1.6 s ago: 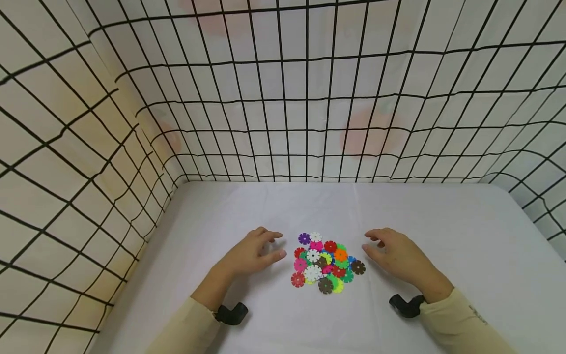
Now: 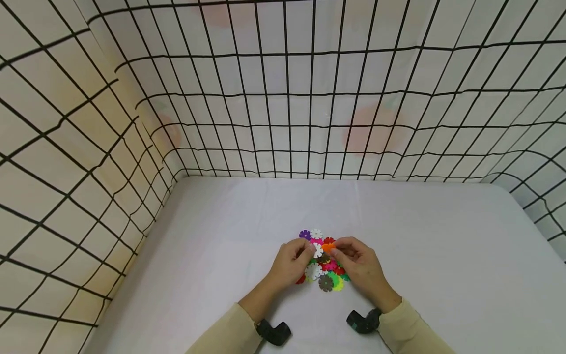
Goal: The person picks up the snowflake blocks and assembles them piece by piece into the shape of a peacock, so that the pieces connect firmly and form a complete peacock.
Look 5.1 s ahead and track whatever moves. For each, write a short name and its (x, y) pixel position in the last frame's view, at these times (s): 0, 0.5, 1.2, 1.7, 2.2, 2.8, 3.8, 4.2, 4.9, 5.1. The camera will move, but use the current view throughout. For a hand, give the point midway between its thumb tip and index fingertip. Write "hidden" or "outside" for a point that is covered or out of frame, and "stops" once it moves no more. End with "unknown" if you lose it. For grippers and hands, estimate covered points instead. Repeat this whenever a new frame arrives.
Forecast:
orange snowflake block: (329, 247) (327, 249) (315, 234) (318, 237) (319, 239) (323, 241) (310, 231) (313, 233) (316, 237) (317, 238)
brown snowflake block: (323, 258) (323, 256) (322, 255) (327, 247) (329, 245) (330, 244) (319, 230) (321, 233) (325, 237) (326, 239)
yellow snowflake block: (329, 249) (329, 249) (329, 249) (329, 249) (329, 249) (329, 249) (327, 243) (335, 236) (333, 237) (333, 241)
left hand: (317, 252) (317, 253) (312, 240) (316, 246) (317, 249) (319, 252) (316, 243) (318, 244) (320, 249) (321, 252)

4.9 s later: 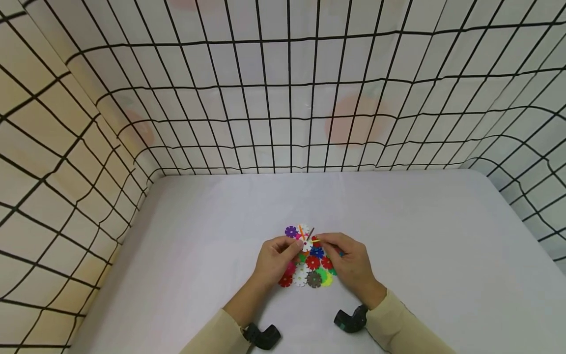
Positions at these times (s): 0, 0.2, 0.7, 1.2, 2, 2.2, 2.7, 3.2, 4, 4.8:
orange snowflake block: (302, 234) (303, 235) (290, 230) (293, 234) (293, 235) (294, 237) (296, 238) (285, 236) (289, 240) (290, 240)
brown snowflake block: (310, 233) (312, 235) (298, 226) (300, 229) (299, 230) (300, 232) (303, 235) (288, 229) hidden hidden
yellow snowflake block: (317, 239) (317, 243) (306, 230) (306, 231) (307, 233) (307, 234) (310, 236) (296, 227) (299, 230) (299, 230)
red snowflake block: (317, 244) (317, 243) (315, 241) (316, 239) (316, 241) (316, 243) (317, 243) (303, 230) (308, 233) (309, 234)
left hand: (306, 246) (307, 248) (299, 238) (299, 234) (301, 238) (301, 239) (304, 239) (296, 234) stops

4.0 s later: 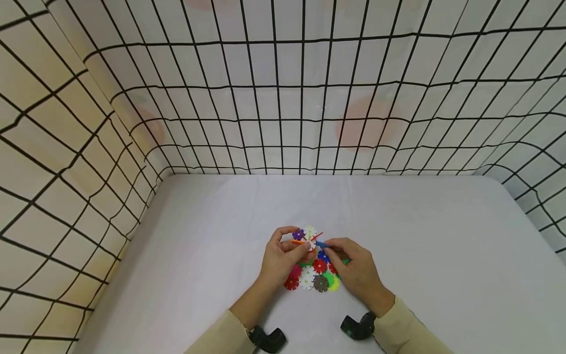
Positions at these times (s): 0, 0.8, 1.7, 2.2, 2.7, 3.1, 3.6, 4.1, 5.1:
white snowflake block: (310, 244) (311, 245) (303, 242) hidden hidden hidden hidden (300, 238) (303, 240)
orange snowflake block: (297, 242) (298, 242) (294, 235) (300, 239) (303, 241) (303, 243) (301, 241) (288, 234) (291, 238)
yellow snowflake block: (310, 233) (310, 233) (310, 233) (316, 242) (317, 245) (317, 247) (315, 248) (302, 229) (305, 231)
red snowflake block: (317, 236) (319, 237) (315, 240) (318, 251) (319, 254) (320, 256) (317, 254) (308, 232) (312, 234)
light blue snowflake block: (322, 245) (319, 246) (312, 248) (311, 256) (312, 258) (313, 259) (311, 249) (309, 240) (313, 243)
red snowflake block: (320, 266) (320, 266) (332, 244) (333, 239) (329, 242) (327, 244) (325, 247) (305, 217) (308, 220)
left hand: (309, 236) (308, 235) (305, 228) (309, 231) (312, 233) (313, 235) (311, 234) (300, 228) (306, 230)
right hand: (329, 249) (328, 246) (334, 242) (338, 238) (333, 243) (332, 243) (329, 244) (320, 257) (321, 258)

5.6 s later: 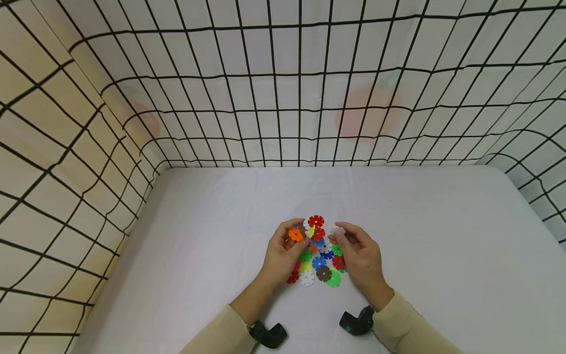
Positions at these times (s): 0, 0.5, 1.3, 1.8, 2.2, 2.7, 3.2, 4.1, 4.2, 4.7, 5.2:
orange snowflake block: (295, 234) (297, 235) (299, 238) (292, 235) (288, 237) (291, 239) (291, 241) (284, 236) (284, 235) (289, 230) (298, 239)
brown snowflake block: (300, 228) (303, 229) hidden hidden (289, 229) (291, 230) (293, 233) (286, 228) (285, 228) hidden hidden
yellow snowflake block: (310, 231) (312, 232) (314, 234) (304, 226) (299, 226) (301, 227) (301, 229) (295, 225) (295, 223) (306, 227) (314, 250)
red snowflake block: (318, 234) (319, 236) (320, 239) (312, 228) (307, 228) (309, 230) (310, 234) (303, 227) (304, 226) (307, 242) (311, 260)
light blue snowflake block: (318, 243) (319, 245) (320, 247) (316, 236) (313, 235) (315, 236) (315, 240) (310, 233) (309, 233) (306, 246) hidden
red snowflake block: (316, 222) (318, 221) (319, 224) (303, 214) (297, 216) (299, 218) (300, 220) (293, 215) (293, 214) (311, 220) (324, 249)
white snowflake block: (337, 233) (333, 230) (329, 233) (319, 221) (314, 221) (316, 222) (318, 227) (309, 220) (309, 219) (320, 237) (320, 265)
white snowflake block: (325, 249) (325, 249) (324, 246) (323, 245) (330, 239) (326, 239) (323, 241) (319, 238) (319, 239) (314, 252) (305, 271)
dark blue snowflake block: (326, 254) (326, 254) (326, 254) (326, 254) (326, 254) (326, 254) (326, 254) (326, 254) (325, 249) (330, 246) (337, 228)
right hand: (339, 229) (337, 230) (333, 234) (327, 244) (331, 238) (333, 236) (330, 239) (333, 236) (328, 243) (329, 243) (342, 228)

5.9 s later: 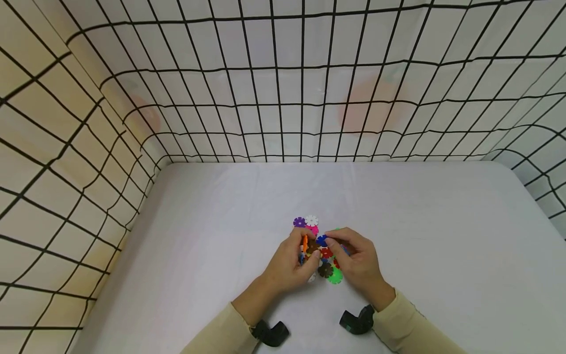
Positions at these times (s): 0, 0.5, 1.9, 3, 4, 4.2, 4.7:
orange snowflake block: (305, 243) (303, 243) (321, 238) (321, 238) (291, 230) (295, 233) (299, 234)
brown snowflake block: (312, 246) (311, 247) hidden hidden (299, 225) (304, 229) hidden
yellow snowflake block: hidden hidden (319, 256) (322, 254) (310, 228) (315, 232) (318, 235)
red snowflake block: hidden hidden (312, 263) hidden (315, 238) (319, 243) hidden
red snowflake block: (326, 253) (325, 258) (328, 267) (332, 262) (316, 221) (321, 226) (324, 231)
white snowflake block: hidden hidden (312, 274) (317, 270) (323, 236) (327, 241) (328, 249)
white snowflake block: hidden hidden hidden hidden (317, 253) (320, 259) (318, 266)
dark blue snowflake block: (323, 241) (319, 242) (334, 247) (336, 244) (301, 215) (306, 217) (311, 220)
light green snowflake block: hidden (339, 231) (337, 230) (327, 228) (283, 222) (288, 224) (293, 224)
brown snowflake block: (325, 269) (325, 269) hidden hidden (335, 235) (338, 225) (337, 228)
left hand: (320, 246) (319, 244) (323, 236) (324, 237) (312, 230) (317, 233) (322, 237)
right hand: (329, 240) (326, 240) (342, 227) (338, 224) (337, 234) (345, 223) (345, 225)

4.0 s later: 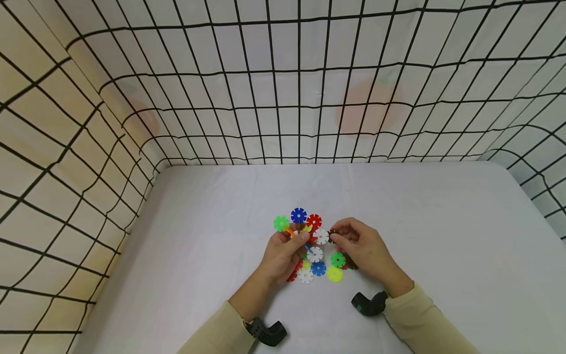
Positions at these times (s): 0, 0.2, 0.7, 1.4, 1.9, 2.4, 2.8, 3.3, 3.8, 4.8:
orange snowflake block: (289, 231) (294, 234) (297, 235) (297, 235) (290, 237) (293, 235) (299, 237) (297, 238) (299, 242) (292, 235)
yellow snowflake block: (308, 229) (313, 233) (316, 236) (316, 238) (308, 231) (311, 232) (315, 236) (315, 234) (318, 238) (310, 230)
red snowflake block: (314, 221) (319, 227) (322, 232) (323, 236) (312, 223) (317, 225) (322, 229) (319, 227) (321, 232) (314, 223)
white snowflake block: (321, 236) (325, 242) (326, 250) (326, 253) (323, 236) (325, 239) (331, 242) (330, 245) (332, 252) (324, 239)
white snowflake block: (315, 254) (318, 259) (316, 266) (315, 269) (318, 253) (319, 256) (325, 259) (325, 262) (325, 267) (319, 256)
dark blue snowflake block: (299, 215) (303, 218) (309, 221) (310, 225) (297, 219) (301, 219) (306, 223) (305, 223) (309, 227) (298, 220)
light green snowflake block: (281, 223) (286, 225) (291, 225) (292, 227) (282, 230) (285, 227) (291, 229) (290, 231) (293, 233) (285, 228)
brown snowflake block: (333, 235) (336, 225) (335, 228) (333, 232) (318, 213) (325, 215) (331, 219) (327, 216) (329, 220) (322, 214)
light green snowflake block: hidden hidden hidden hidden (338, 234) (335, 237) (336, 224) (334, 226) (334, 228) (326, 222)
left hand: (310, 230) (315, 234) (320, 237) (320, 241) (315, 231) (315, 234) (315, 229) (319, 233) (319, 242) (313, 230)
right hand: (335, 235) (343, 223) (343, 226) (338, 230) (344, 233) (337, 238) (342, 225) (341, 228) (341, 229) (343, 251)

